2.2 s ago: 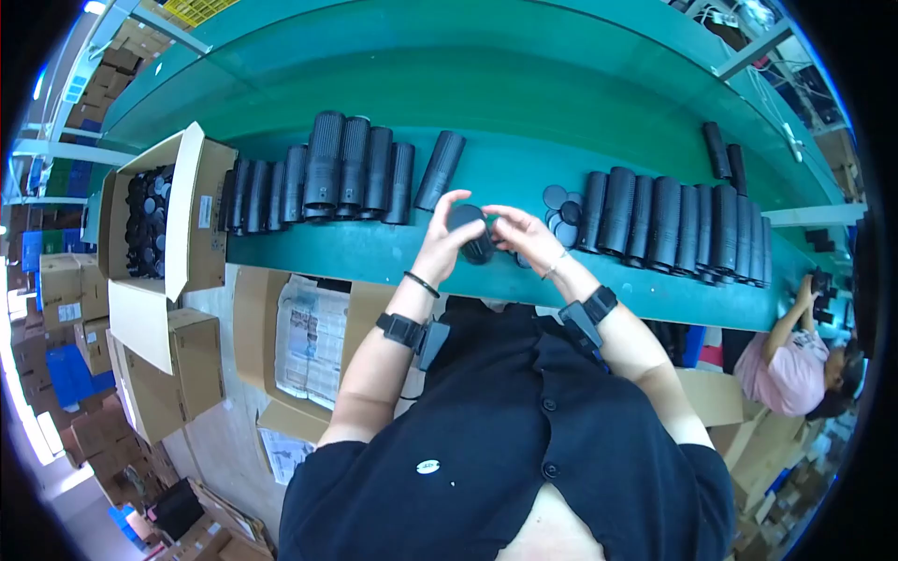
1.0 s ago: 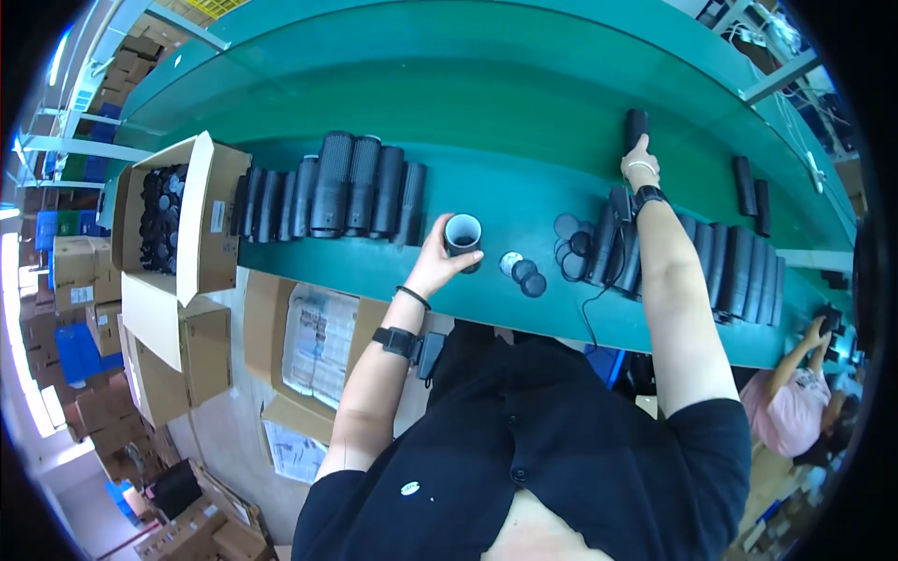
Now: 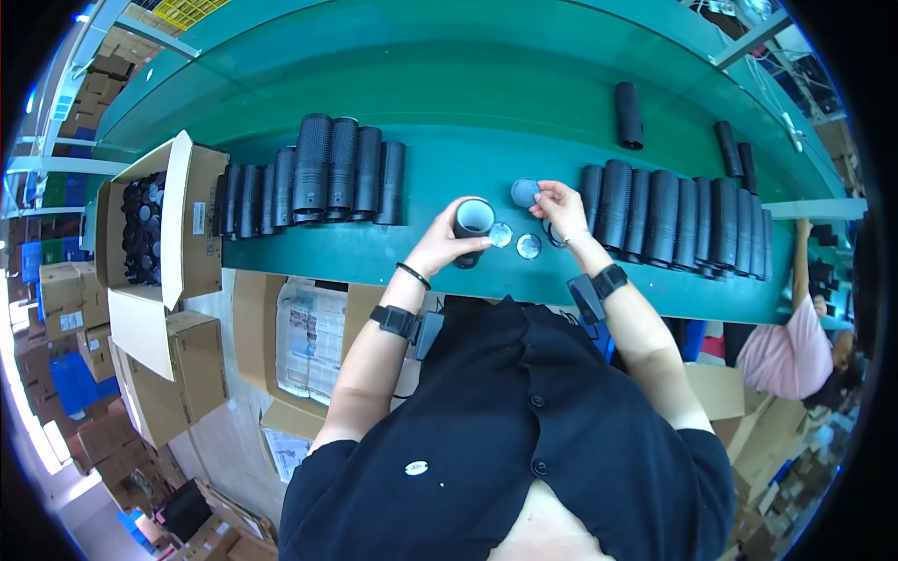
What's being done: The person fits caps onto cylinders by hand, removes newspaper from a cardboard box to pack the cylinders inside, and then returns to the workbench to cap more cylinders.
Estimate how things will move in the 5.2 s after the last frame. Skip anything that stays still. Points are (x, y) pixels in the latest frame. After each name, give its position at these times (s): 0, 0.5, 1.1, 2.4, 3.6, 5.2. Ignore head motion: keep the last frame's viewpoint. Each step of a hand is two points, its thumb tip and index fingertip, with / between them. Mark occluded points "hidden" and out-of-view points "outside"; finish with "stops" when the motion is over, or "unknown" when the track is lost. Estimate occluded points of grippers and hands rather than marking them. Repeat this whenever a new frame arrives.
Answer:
black cylinder: (471, 231) (490, 255) (490, 246) (484, 248) (463, 234) (615, 94)
black cylinder: hidden hidden hidden hidden (529, 177) (482, 224)
round black cap: (525, 192) (513, 229) (503, 243) (496, 245) (464, 232) hidden
left hand: (490, 244)/(486, 205) (506, 276)/(510, 233) (517, 267)/(501, 220) (510, 251)/(500, 224) (488, 246)/(475, 205) (503, 245)/(488, 199)
right hand: (536, 195)/(535, 188) (527, 217)/(502, 214) (516, 262)/(506, 221) (510, 261)/(501, 224) (476, 226)/(464, 217) (616, 108)/(617, 92)

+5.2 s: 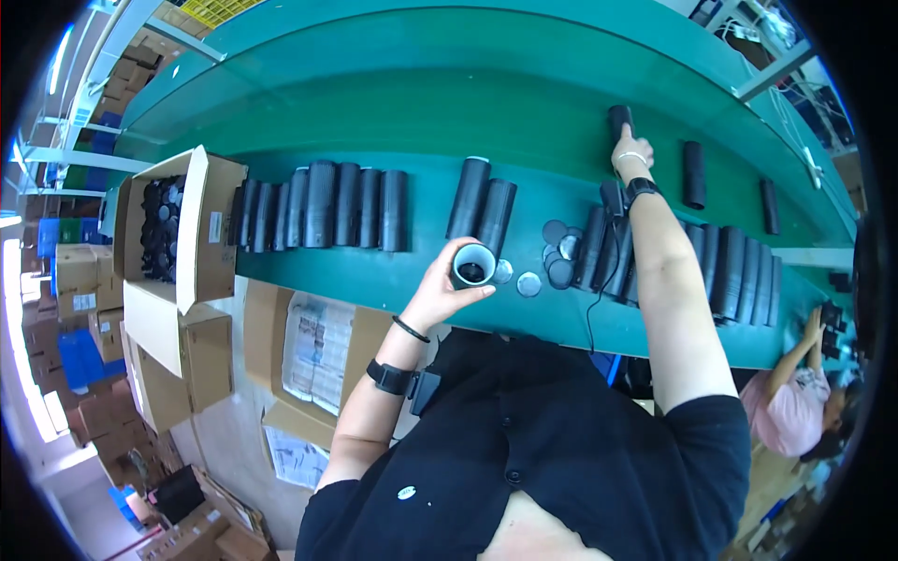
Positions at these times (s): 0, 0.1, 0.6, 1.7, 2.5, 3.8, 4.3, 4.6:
black cylinder: (620, 129) (655, 174) stops
black cylinder: (473, 268) (452, 276) (460, 289) (468, 288) (479, 294) stops
round black cap: (529, 285) (529, 285) hidden hidden (528, 258) (522, 280) (500, 290) (497, 291)
left hand: (492, 290)/(480, 244) (473, 293)/(460, 252) (469, 297)/(457, 262) (463, 284)/(457, 245) (489, 307)/(496, 264) (500, 310)/(497, 267) (507, 310)/(506, 265) (513, 314)/(504, 263)
right hand: (623, 142)/(625, 124) (578, 144)/(575, 133) (465, 275)/(462, 262) (519, 271)/(516, 260) (527, 273)/(533, 235) (540, 282)/(528, 251) (509, 310)/(508, 272) (512, 309)/(505, 274)

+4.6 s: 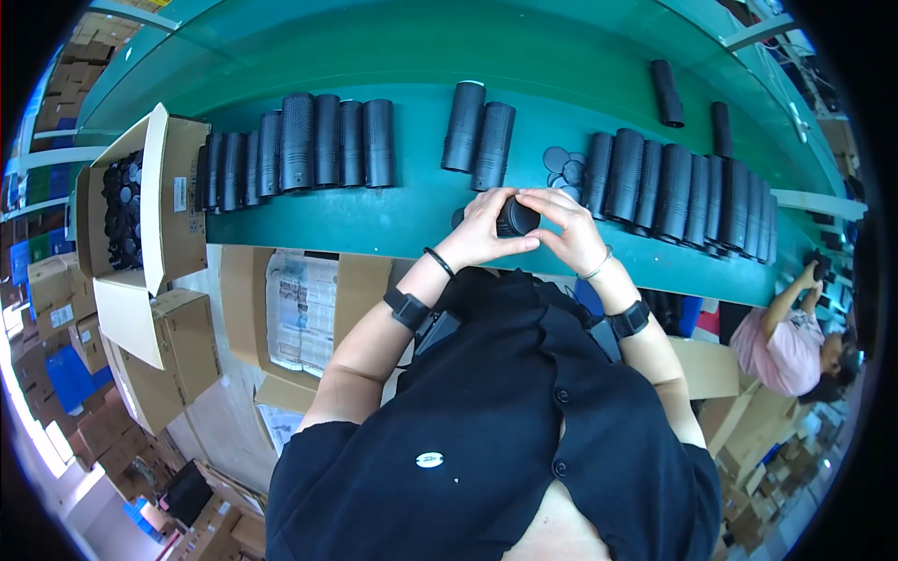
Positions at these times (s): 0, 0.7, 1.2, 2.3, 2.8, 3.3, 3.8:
black cylinder: (504, 217) (497, 214) (499, 221) (609, 91) (618, 65) (697, 101) (697, 101)
black cylinder: (492, 144) (492, 144) (492, 144) (499, 133) (473, 197) (480, 197) (466, 202)
left hand: (530, 243)/(516, 189) (521, 226)/(512, 190) (517, 236)/(503, 180) (520, 148)/(505, 95) (493, 206)/(472, 164) (495, 207)/(473, 178) (482, 212)/(461, 203)
right hand: (531, 237)/(524, 198) (523, 236)/(508, 198) (508, 213)/(494, 198) (603, 118)/(623, 102) (615, 87)/(633, 67) (505, 215)/(485, 191) (521, 181)/(521, 168)

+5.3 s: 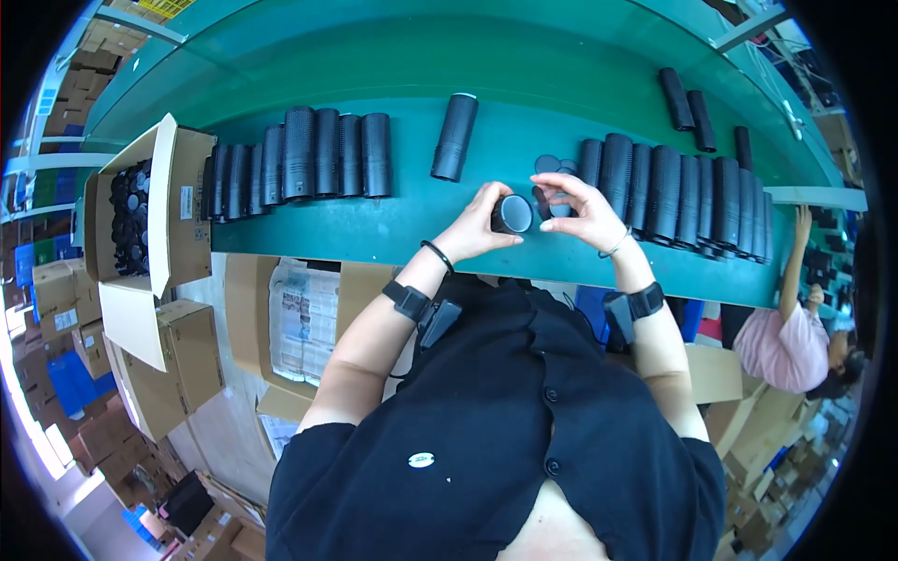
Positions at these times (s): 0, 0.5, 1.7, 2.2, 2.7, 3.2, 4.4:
black cylinder: (507, 215) (493, 218) (486, 206) (572, 193) (575, 83) (597, 62) (622, 63)
black cylinder: (453, 137) (453, 137) (453, 137) (453, 137) (450, 143) (464, 188) (477, 195)
round black cap: (542, 205) (518, 214) (498, 218) (469, 192) hidden hidden hidden
left hand: (519, 241)/(512, 196) (519, 244)/(515, 193) (510, 233)/(502, 187) (484, 193)/(485, 170) (465, 145)/(427, 101) (479, 199)/(459, 159) (490, 218)/(476, 205)
right hand: (547, 227)/(536, 183) (527, 239)/(515, 194) (505, 213)/(491, 199) (495, 212)/(489, 183) (550, 115)/(573, 101) (589, 89)/(603, 70) (498, 211)/(492, 204)

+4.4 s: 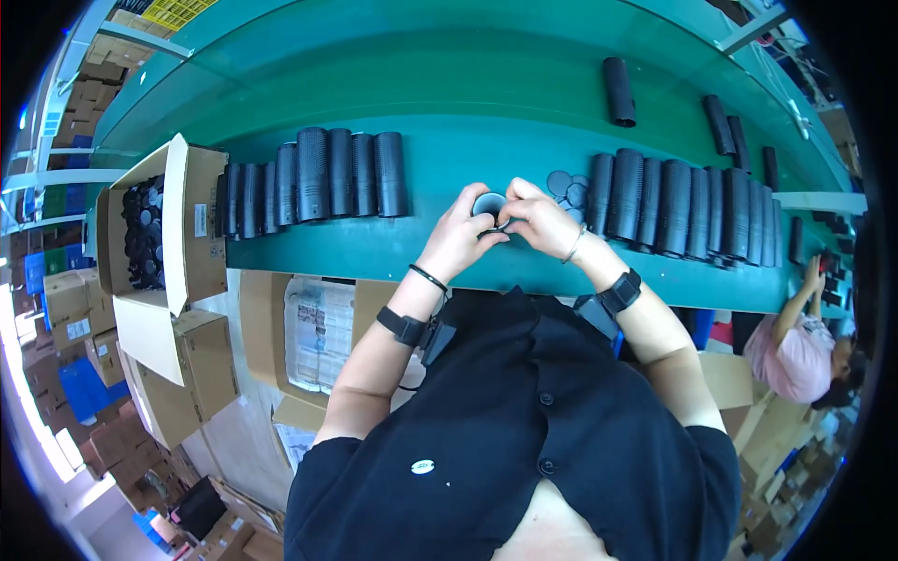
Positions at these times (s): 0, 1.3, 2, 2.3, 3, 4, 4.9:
black cylinder: (491, 216) (473, 208) (483, 220) (497, 218) (504, 217) (500, 215) (493, 220)
round black cap: hidden (561, 181) (549, 186) (554, 194) (538, 208) (515, 212) (481, 217)
left hand: (505, 238)/(490, 226) (477, 216)/(464, 172) (501, 239)/(487, 194) (509, 243)/(499, 198) (517, 241)/(505, 194) (528, 227)/(515, 196) (504, 235)/(493, 188)
right hand: (512, 232)/(507, 224) (554, 186)/(557, 168) (560, 181)/(543, 164) (579, 181)/(541, 166) (545, 222)/(533, 188) (523, 235)/(512, 203) (485, 209)/(474, 196)

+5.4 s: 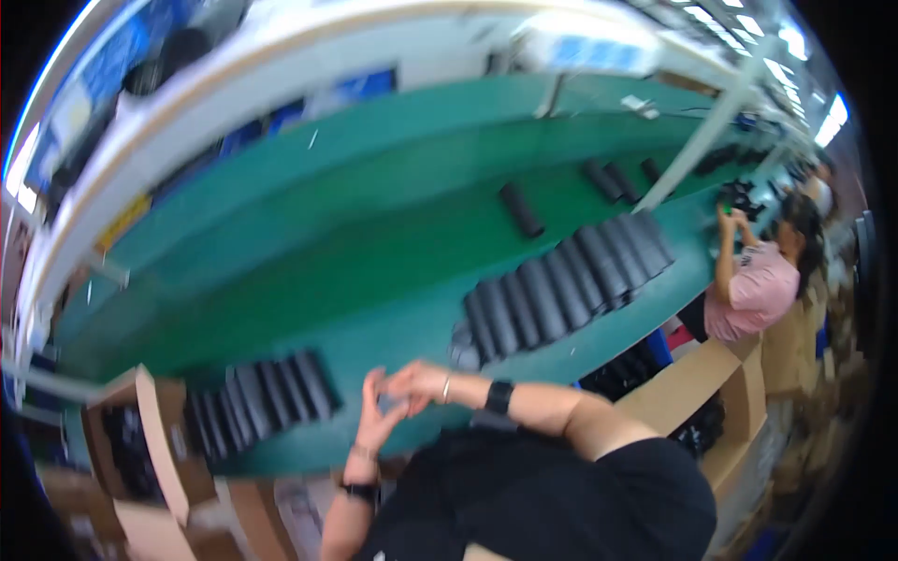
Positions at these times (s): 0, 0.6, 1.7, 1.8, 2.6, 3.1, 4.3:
black cylinder: (391, 401) (372, 408) (469, 208) (470, 206) (517, 211) stops
black cylinder: (317, 383) (317, 383) (317, 383) (317, 383) (306, 378) (349, 381) (336, 388)
round black cap: (389, 398) (370, 398) hidden hidden hidden hidden hidden
left hand: (409, 404)/(380, 369) (371, 401)/(373, 375) (330, 436)/(341, 429) (330, 437)/(340, 431) (326, 352)/(307, 330) (365, 393)/(354, 356) (345, 392)/(325, 360)
right hand: (390, 388)/(384, 387) (417, 409)/(398, 371) (469, 225)/(479, 208) (473, 225)/(482, 209) (440, 399)/(437, 386) (475, 353)/(474, 333) (454, 327)/(458, 319)

